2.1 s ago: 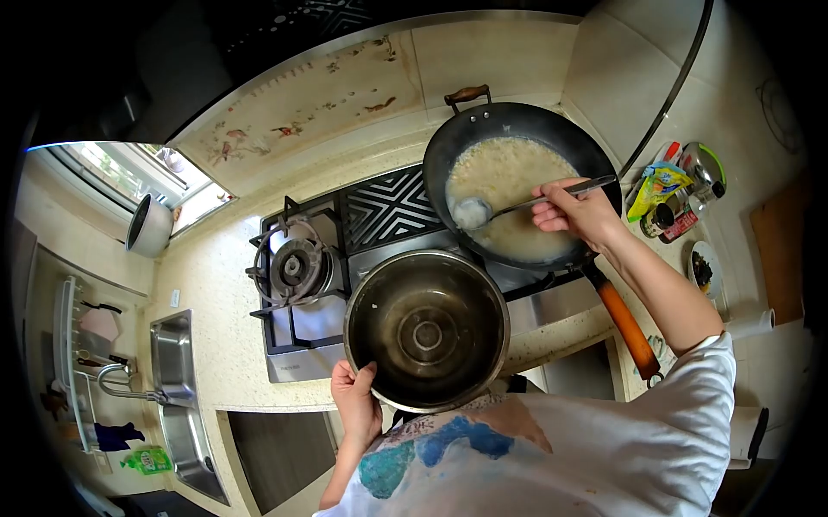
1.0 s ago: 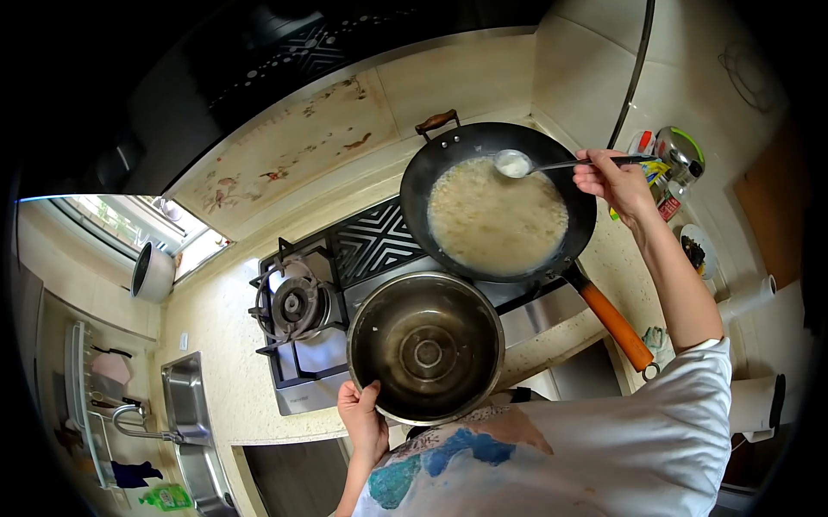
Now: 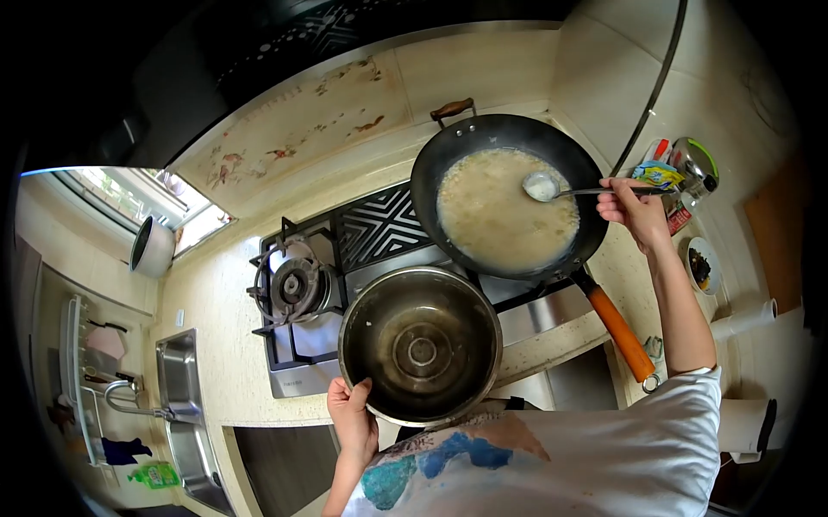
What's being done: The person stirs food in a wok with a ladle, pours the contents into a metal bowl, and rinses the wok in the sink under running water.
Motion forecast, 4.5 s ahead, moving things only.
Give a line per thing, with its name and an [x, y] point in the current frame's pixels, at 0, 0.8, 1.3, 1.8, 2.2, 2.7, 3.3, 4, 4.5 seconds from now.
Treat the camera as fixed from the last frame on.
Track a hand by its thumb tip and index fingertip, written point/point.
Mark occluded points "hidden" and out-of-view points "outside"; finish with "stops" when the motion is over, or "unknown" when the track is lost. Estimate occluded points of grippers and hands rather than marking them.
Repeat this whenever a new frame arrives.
large steel bowl: [420, 346] [317, 444] [258, 514] outside outside outside outside [211, 509] [238, 479]
long steel ladle: [585, 191] [280, 437] [195, 501] [186, 467] [211, 461] [212, 464] [218, 467] hidden hidden
left hand: [367, 380]/[355, 390] [278, 480]/[274, 486] outside outside outside outside outside outside [213, 506]/[210, 504]
right hand: [618, 178]/[605, 183] [282, 441]/[291, 432] [176, 491]/[185, 490] [186, 464]/[188, 464] [214, 458]/[215, 461] [217, 464]/[216, 466] [223, 467]/[221, 466] [213, 484]/[207, 479] [275, 482]/[270, 474]

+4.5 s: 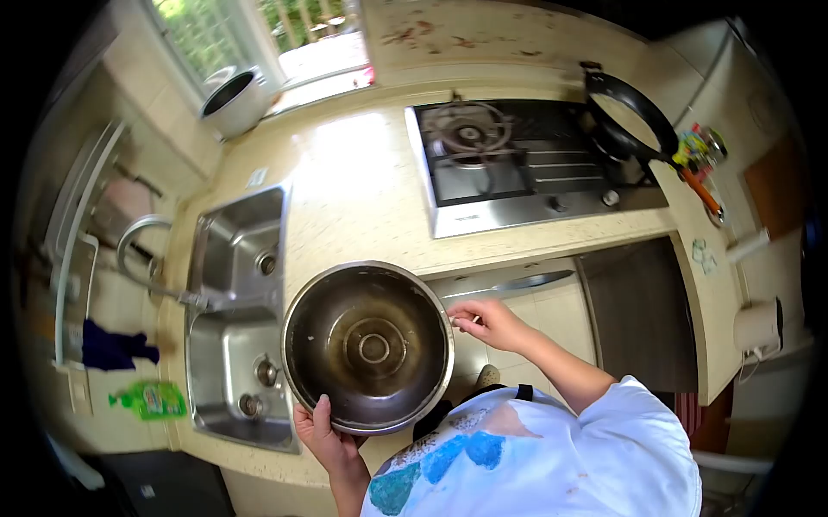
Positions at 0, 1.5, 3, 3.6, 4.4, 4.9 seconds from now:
large steel bowl: [369, 348] [347, 200] [360, 137] stops
black wok with wooden handles: [629, 119] [629, 119] [627, 118] [613, 132] [490, 155] [355, 234]
left hand: [323, 399]/[316, 396] [318, 219]/[312, 225] [584, 54]/[576, 55] [578, 63]/[569, 69] [384, 70]/[381, 86] [209, 186]/[220, 197]
right hand: [459, 324]/[451, 314] [454, 196]/[447, 193] [694, 186]/[698, 177] [699, 176]/[703, 172] [645, 126]/[640, 111] [511, 141]/[507, 127]

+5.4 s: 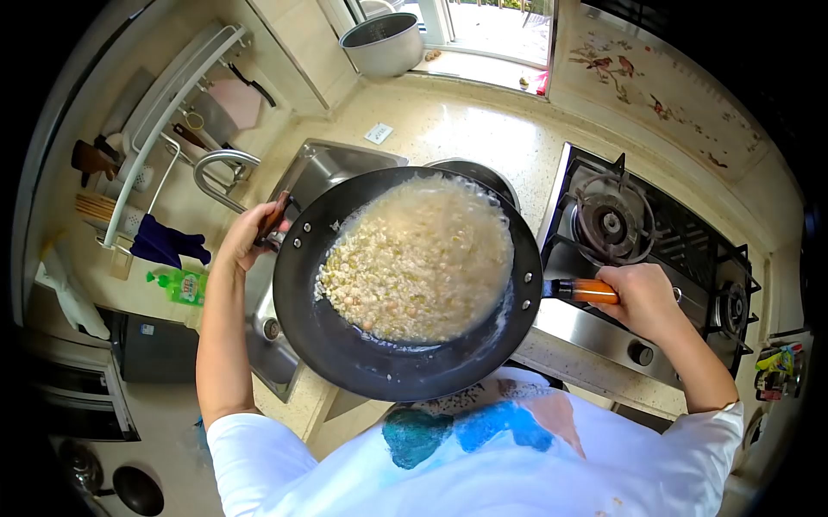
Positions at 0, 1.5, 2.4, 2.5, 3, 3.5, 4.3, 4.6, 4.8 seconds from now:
black wok with wooden handles: [408, 283] [426, 272] [460, 212] [466, 204] [458, 190] [480, 184] [431, 229] [398, 282] [359, 329]
left hand: [271, 201]/[281, 211] [257, 193]/[268, 206] [286, 127]/[295, 144] [292, 116]/[302, 137] [277, 91]/[302, 125] [262, 287]/[275, 307] [539, 357]/[538, 349] [563, 353]/[564, 347] [544, 357]/[553, 347]
right hand: [601, 303]/[608, 289] [590, 298]/[593, 283] [585, 305]/[585, 293] [582, 307]/[584, 296] [566, 325]/[569, 315] [555, 331]/[556, 322] [554, 341]/[555, 327] [562, 346]/[559, 327] [547, 358]/[542, 341]

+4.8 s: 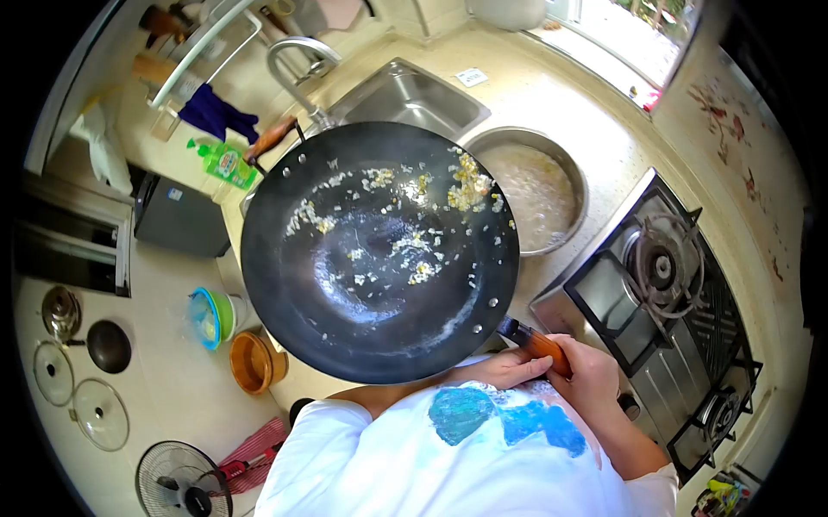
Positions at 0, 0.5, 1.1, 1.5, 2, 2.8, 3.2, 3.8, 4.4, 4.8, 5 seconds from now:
black wok with wooden handles: [380, 253] [261, 280] [243, 276] [241, 271] [243, 270] [230, 267] [247, 252] [338, 197] [383, 103] [395, 86] [404, 76]
long steel ladle: hidden hidden hidden hidden hidden [333, 184] [310, 189] [443, 140] [473, 78] [521, 157] [459, 98]
left hand: [549, 364]/[561, 358] [374, 312]/[401, 301] [334, 314]/[344, 303] [317, 334]/[323, 321] [285, 357]/[288, 362] [262, 370]/[263, 369] [273, 394]/[274, 392] [332, 415]/[333, 409] [330, 360]/[322, 351] [349, 323]/[340, 317] [363, 310]/[352, 302]
right hand: [551, 366]/[554, 347] [391, 333]/[380, 313] [342, 339]/[332, 310] [325, 353]/[321, 334] [344, 207]/[358, 210] [359, 192]/[358, 199] [368, 199]/[349, 185] [532, 182]/[519, 164] [555, 118]/[544, 103] [583, 179]/[577, 166] [553, 135]/[549, 114]

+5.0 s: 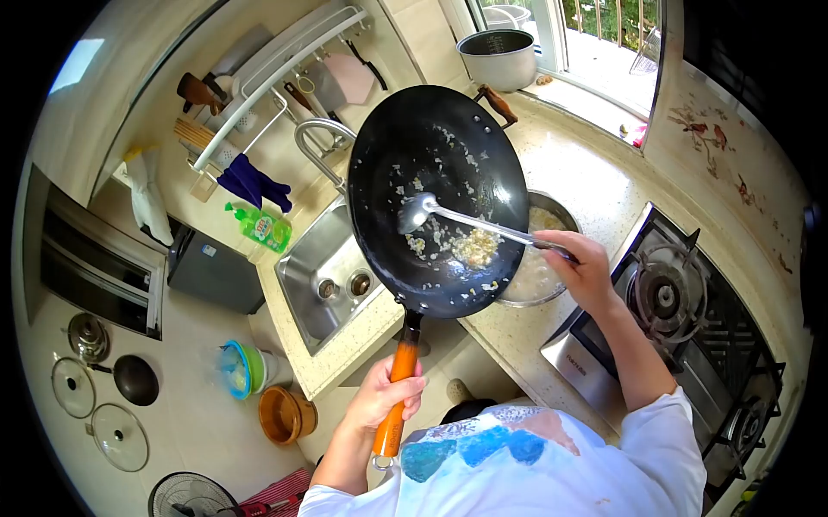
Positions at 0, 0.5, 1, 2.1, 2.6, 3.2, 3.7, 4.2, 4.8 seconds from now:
black wok with wooden handles: [437, 202] [455, 195] [463, 190] [460, 189] [442, 198] [421, 237] [349, 303] [290, 286] [313, 278]
long steel ladle: [481, 224] [513, 225] [547, 233] [544, 271] [566, 265] [581, 251] [584, 244] [471, 236] [361, 272]
left hand: [427, 383]/[419, 377] [445, 381]/[435, 374] [451, 385]/[439, 380] [447, 387]/[435, 382] [435, 394]/[426, 388] [405, 413]/[403, 408] [334, 457]/[342, 452] [282, 365]/[286, 368] [296, 332]/[299, 336]
right hand: [551, 252]/[549, 235] [568, 256]/[566, 242] [592, 260]/[592, 246] [590, 296]/[590, 283] [608, 286]/[610, 275] [625, 281]/[612, 288] [627, 274]/[617, 279] [522, 266]/[519, 267] [385, 278]/[383, 275]

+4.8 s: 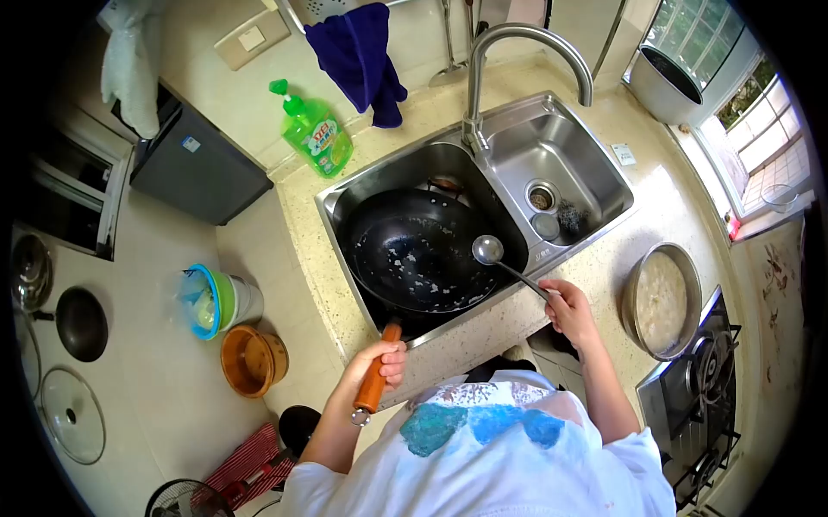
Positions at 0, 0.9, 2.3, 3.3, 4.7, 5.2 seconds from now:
large steel bowl: [661, 301] [661, 301] [661, 322] [723, 388] [729, 369] [731, 371]
black wok with wooden handles: [417, 252] [452, 247] stops
long steel ladle: [517, 275] [468, 242] stops
left hand: [397, 345]/[399, 351] [360, 316]/[351, 319] [655, 287]/[650, 288] [737, 354]/[728, 359] [739, 341]/[732, 345] [742, 344]/[732, 348]
right hand: [550, 294]/[540, 285] [645, 354]/[629, 367] [700, 347]/[691, 358] [739, 416]/[732, 421] [746, 391]/[737, 401] [748, 396]/[738, 402]

